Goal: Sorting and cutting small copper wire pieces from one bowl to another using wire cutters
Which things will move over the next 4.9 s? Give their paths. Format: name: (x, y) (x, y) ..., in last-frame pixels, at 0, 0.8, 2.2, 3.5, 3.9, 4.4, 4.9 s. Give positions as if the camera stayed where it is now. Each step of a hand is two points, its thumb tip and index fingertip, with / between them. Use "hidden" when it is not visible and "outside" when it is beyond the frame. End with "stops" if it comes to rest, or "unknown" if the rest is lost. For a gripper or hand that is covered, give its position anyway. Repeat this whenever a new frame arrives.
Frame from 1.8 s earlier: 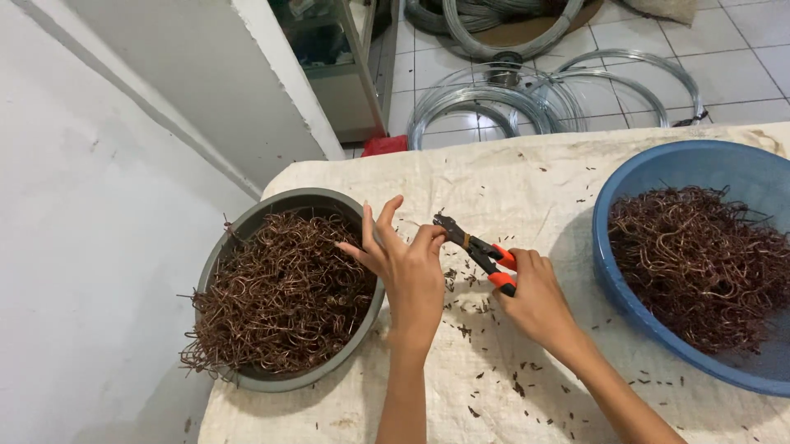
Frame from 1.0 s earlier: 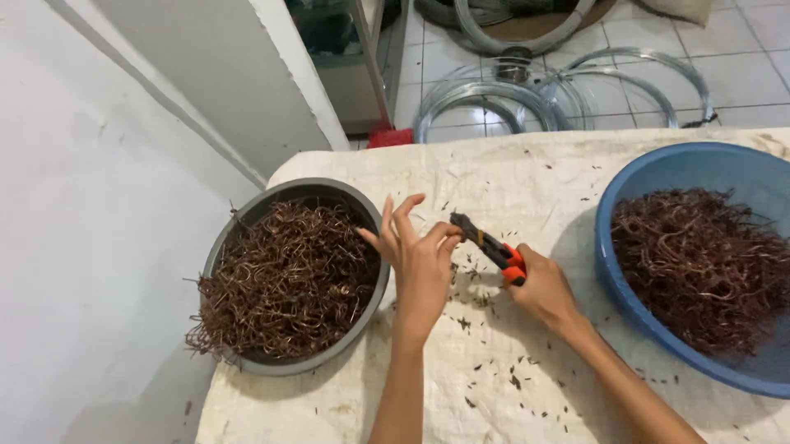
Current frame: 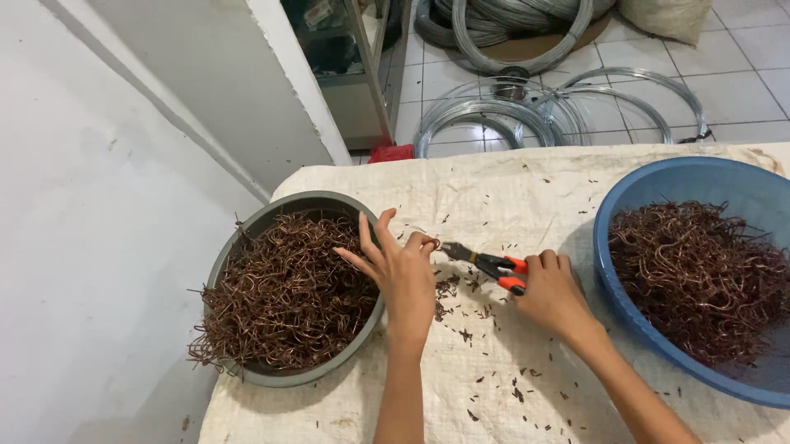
small copper wire piece: (434, 243) (463, 243) hidden hidden hidden hidden hidden
left hand: (433, 249)/(431, 248) (462, 249)/(454, 249) (337, 292)/(328, 269) (323, 284)/(324, 258) (323, 285)/(324, 258) (322, 281)/(325, 259) (310, 283)/(318, 255)
right hand: (513, 298)/(527, 267) (484, 262)/(482, 250) (409, 280)/(359, 273) (370, 307)/(355, 301) (365, 308)/(357, 299) (363, 319)/(354, 302) (354, 299)/(341, 280)

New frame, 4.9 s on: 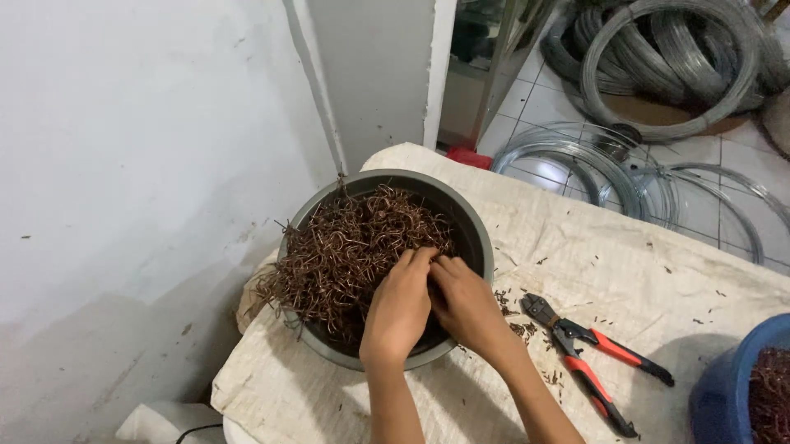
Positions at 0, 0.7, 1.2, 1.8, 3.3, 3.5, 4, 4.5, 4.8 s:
small copper wire piece: hidden (447, 269) (464, 274) (621, 322) (622, 303) (614, 309) (605, 323) (599, 301) (599, 299)
left hand: (419, 276)/(434, 249) (431, 279)/(440, 260) (454, 278)/(455, 263) (623, 356)/(617, 345) (610, 301)/(605, 323) (611, 307)/(599, 325) (604, 318)/(592, 331) (590, 304)/(579, 305) (592, 302)/(581, 302)
right hand: (434, 303)/(427, 278) (458, 278)/(451, 269) (485, 277)/(474, 270) (624, 306)/(615, 300) (624, 312)/(621, 304) (621, 316)/(621, 316) (613, 325)/(612, 337) (563, 392)/(596, 335) (582, 365)/(582, 338)

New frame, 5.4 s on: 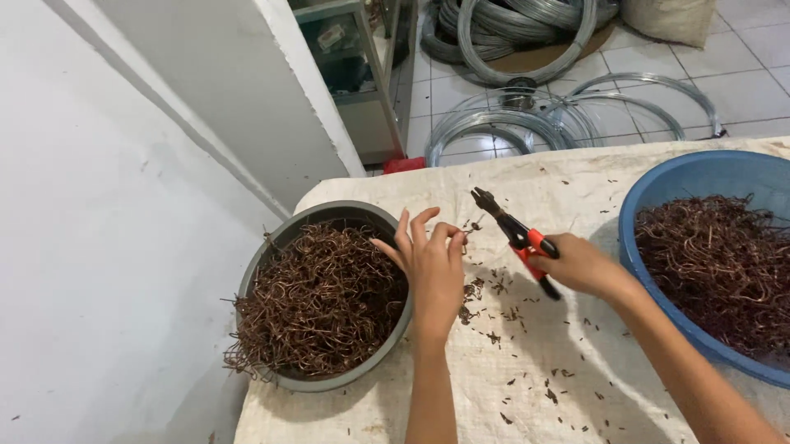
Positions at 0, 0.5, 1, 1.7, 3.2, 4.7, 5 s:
orange and black wire cutters: (515, 232) (521, 240) (527, 250) (509, 242) (512, 253) (503, 266) (503, 266)
left hand: (462, 233)/(464, 243) (457, 231)/(456, 241) (458, 231)/(460, 242) (461, 227)/(470, 240) (470, 228)/(474, 246) (643, 260)/(636, 217) (651, 287)/(651, 243)
right hand: (529, 270)/(536, 273) (530, 285)/(538, 292) (531, 287)/(530, 275) (519, 272)/(526, 243) (522, 289)/(524, 274) (662, 248)/(679, 231) (679, 265)/(697, 238)

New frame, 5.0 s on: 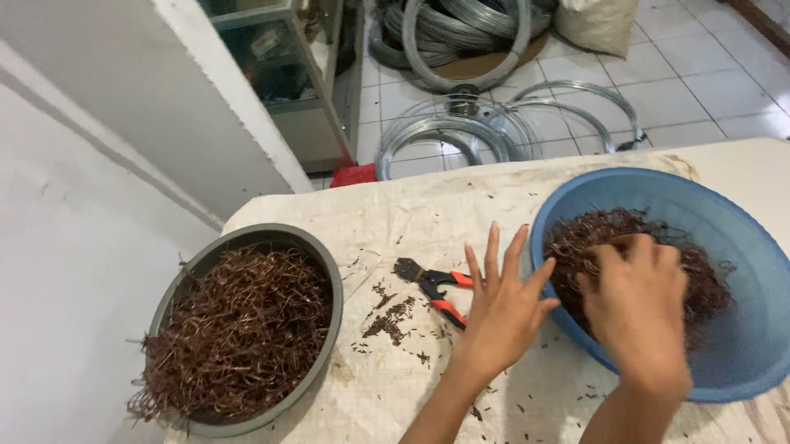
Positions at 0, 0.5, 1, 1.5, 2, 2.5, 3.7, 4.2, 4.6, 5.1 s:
orange and black wire cutters: (432, 281) (432, 281) (432, 281) (432, 281) (432, 281) (432, 281) (442, 280) (439, 263) (437, 254) (434, 266)
small copper wire piece: hidden hidden hidden (294, 305) (298, 309) (413, 267) (409, 267) (401, 268) (384, 257) (379, 261)
left hand: (556, 303)/(555, 261) (331, 295)/(324, 275) (274, 319)/(280, 298) (281, 319)/(284, 308) (280, 309)/(290, 321) (383, 279)/(385, 271) (422, 276)/(414, 274) (409, 277)/(401, 274) (389, 264)/(385, 268) (380, 263)/(377, 267)
right hand: (583, 279)/(597, 253) (371, 299)/(372, 282) (327, 298)/(328, 298) (307, 305)/(310, 295) (309, 316)/(306, 304) (421, 263)/(415, 263) (454, 340)/(468, 272) (458, 289)/(466, 280) (448, 293)/(443, 277) (443, 306)/(445, 288)

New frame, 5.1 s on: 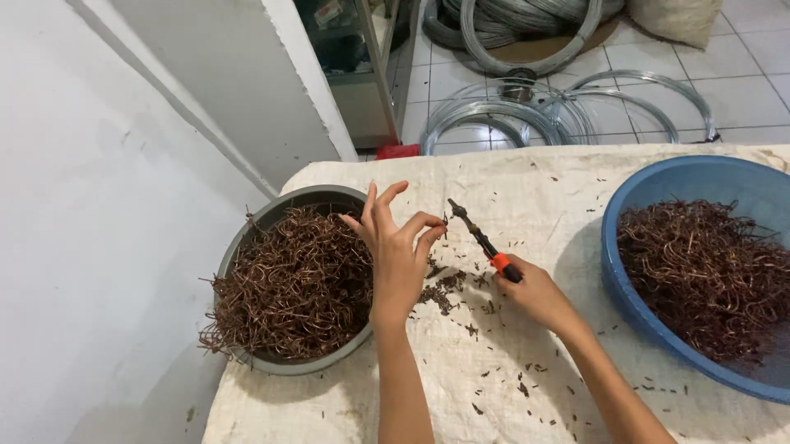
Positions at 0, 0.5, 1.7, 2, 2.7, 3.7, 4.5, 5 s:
orange and black wire cutters: (485, 244) (509, 239) (529, 235) (508, 236) (494, 244) (490, 247) (488, 260) (488, 260)
small copper wire piece: (446, 224) (447, 226) (447, 223) (445, 220) (453, 231) (441, 228) (466, 231) (514, 231)
left hand: (448, 226)/(442, 231) (451, 232)/(442, 231) (451, 225)/(445, 229) (447, 225)/(442, 228) (457, 236)/(453, 237) (447, 234)/(440, 238) (469, 231)/(459, 234) (515, 233)/(509, 227)
right hand: (493, 283)/(495, 267) (520, 284)/(523, 265) (518, 275)/(512, 260) (519, 269)/(519, 250) (517, 279)/(523, 242) (518, 278)/(526, 267) (468, 238)/(467, 229) (513, 241)/(514, 236)

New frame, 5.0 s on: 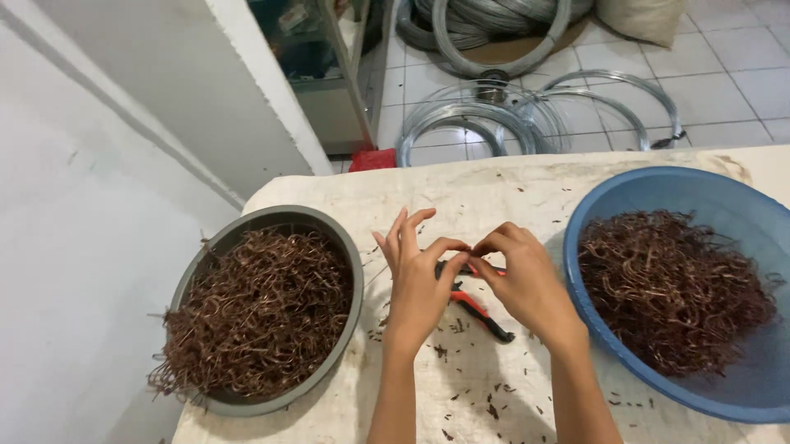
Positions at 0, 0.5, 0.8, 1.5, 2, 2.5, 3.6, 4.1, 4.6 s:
small copper wire piece: hidden hidden hidden hidden (296, 276) (295, 285) (300, 266) (314, 275) (323, 279)
left hand: (471, 257)/(466, 250) (590, 336)/(601, 275) (493, 291)/(490, 251) (275, 305)/(268, 288) (276, 306)/(268, 277) (292, 303)/(291, 282) (299, 279)/(302, 278) (282, 283)/(278, 283) (313, 287)/(315, 287)
right hand: (471, 264)/(473, 258) (601, 266)/(627, 245) (493, 262)/(511, 239) (299, 276)/(282, 247) (308, 276)/(301, 263) (309, 283)/(289, 279) (319, 264)/(302, 254) (322, 263)/(304, 258) (329, 271)/(321, 252)

